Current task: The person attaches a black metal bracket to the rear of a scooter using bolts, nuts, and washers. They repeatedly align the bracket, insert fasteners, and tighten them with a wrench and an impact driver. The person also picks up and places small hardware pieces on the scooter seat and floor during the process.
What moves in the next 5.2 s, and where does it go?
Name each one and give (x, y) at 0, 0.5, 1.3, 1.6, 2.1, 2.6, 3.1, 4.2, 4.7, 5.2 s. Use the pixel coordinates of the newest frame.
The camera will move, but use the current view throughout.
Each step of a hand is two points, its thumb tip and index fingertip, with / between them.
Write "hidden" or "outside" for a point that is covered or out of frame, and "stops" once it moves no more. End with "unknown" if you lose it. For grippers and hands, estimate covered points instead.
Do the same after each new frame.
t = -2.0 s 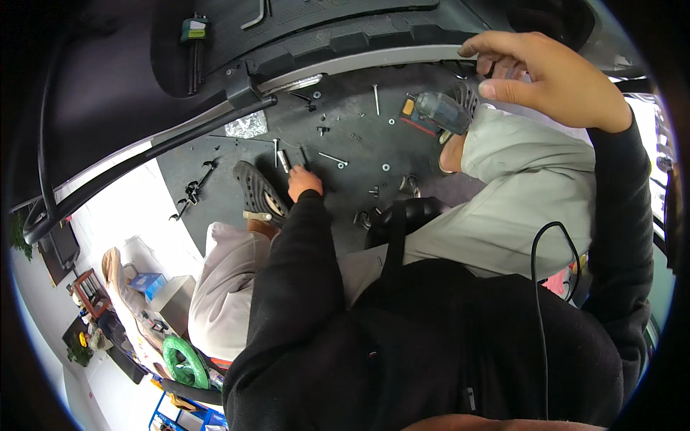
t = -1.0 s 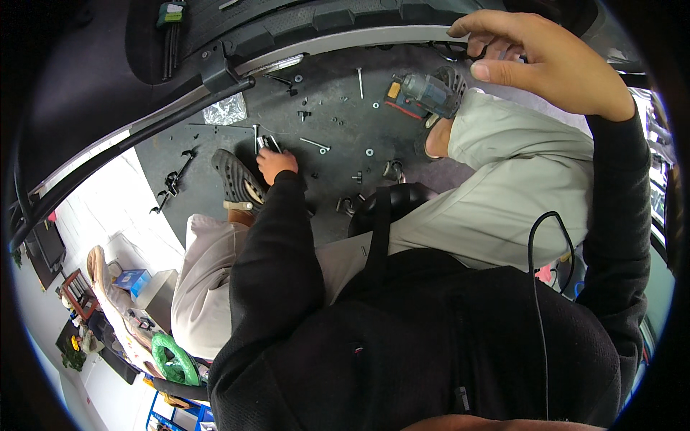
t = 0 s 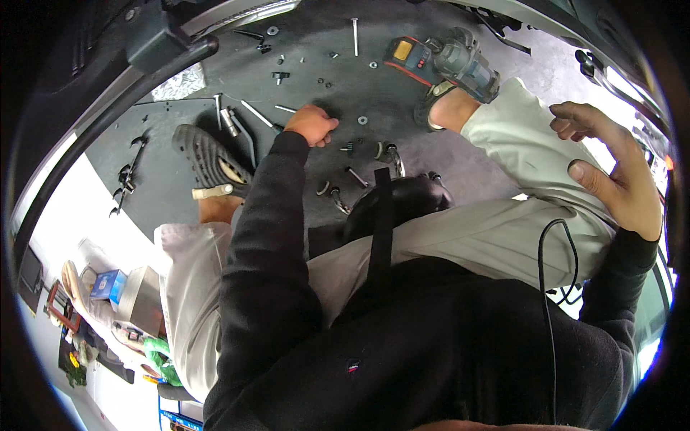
left hand: (336, 122)/(330, 133) (331, 90)/(325, 102) (351, 92)/(331, 74) (362, 104)/(351, 91) (356, 81)/(349, 75) (327, 81)/(321, 77) (283, 97)/(267, 98) unknown
right hand: (570, 174)/(562, 110) (561, 147)/(548, 94) (552, 132)/(540, 96) (487, 93)/(491, 44) (457, 77)/(463, 18) (459, 82)/(460, 33) (330, 82)/(314, 36) unknown

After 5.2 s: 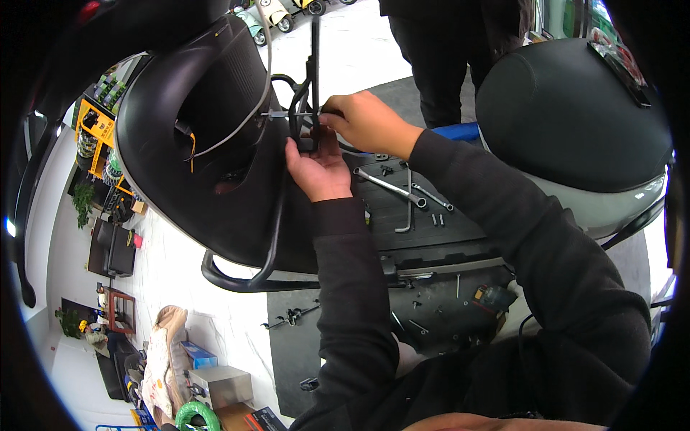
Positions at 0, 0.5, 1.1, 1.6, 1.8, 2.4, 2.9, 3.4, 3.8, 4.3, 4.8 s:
black metal bracket: (314, 95) (301, 92) (298, 93) (298, 94) (301, 92) (301, 91) (304, 93) (303, 91) (296, 89) (287, 88) (288, 87)
right hand: (323, 118)/(331, 119) (314, 116)/(318, 113) (311, 114)/(314, 117) (310, 117)/(313, 123) (307, 119)/(313, 100) (292, 118)/(302, 116) (303, 122)/(311, 101) (297, 119)/(307, 119) (291, 118)/(298, 120) stops

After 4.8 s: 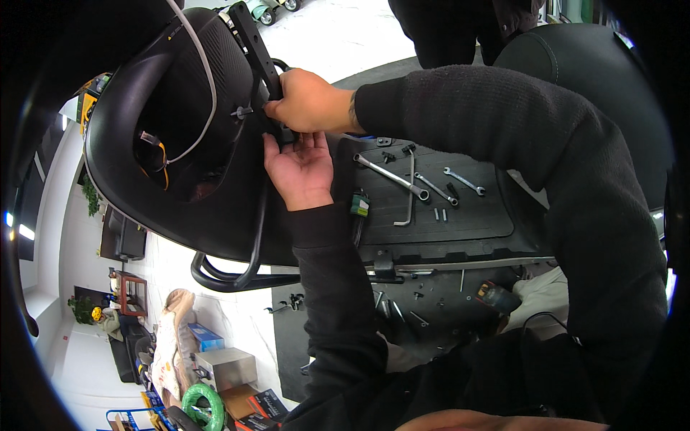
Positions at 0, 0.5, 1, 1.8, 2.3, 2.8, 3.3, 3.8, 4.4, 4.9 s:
black metal bracket: (268, 75) (273, 77) (282, 71) (280, 69) (281, 62) (286, 60) (286, 68) (288, 66) (284, 75) (275, 79)
left hand: (263, 135)/(288, 121) (264, 136)/(286, 120) (271, 135)/(293, 123) (282, 114)/(288, 118) (285, 106)/(284, 112) (297, 108)/(300, 102) (266, 123)/(270, 116) (253, 104)/(267, 91) (251, 113)/(256, 101) (251, 139)/(245, 128)
right hand: (269, 112)/(281, 106) (270, 112)/(284, 113) (258, 89)/(289, 77) (258, 89)/(290, 77) (259, 86)/(281, 74) (266, 76)/(282, 66) (266, 88)/(291, 78) (261, 92)/(289, 83) (257, 100)/(295, 89) (254, 105)/(292, 92)

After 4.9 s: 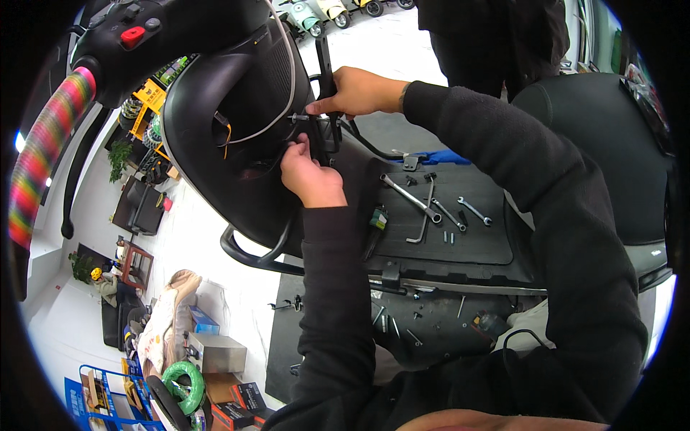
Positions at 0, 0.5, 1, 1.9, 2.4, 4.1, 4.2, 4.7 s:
black metal bracket: (328, 95) (334, 94) (326, 97) (303, 104) (315, 94) (340, 94) (340, 96) (346, 92)
left hand: (298, 141)/(293, 131) (312, 132)/(305, 120) (307, 118)/(315, 110) (283, 129)/(294, 127) (305, 118)/(309, 117) (315, 120)/(313, 113) (317, 119)/(316, 114) (317, 111)/(321, 107)
right hand: (309, 113)/(340, 109) (312, 111)/(336, 109) (309, 117)/(333, 117) (300, 121)/(313, 120) (307, 109)/(333, 109) (319, 109)/(339, 108) (320, 107)/(337, 108) (324, 104)/(341, 108)

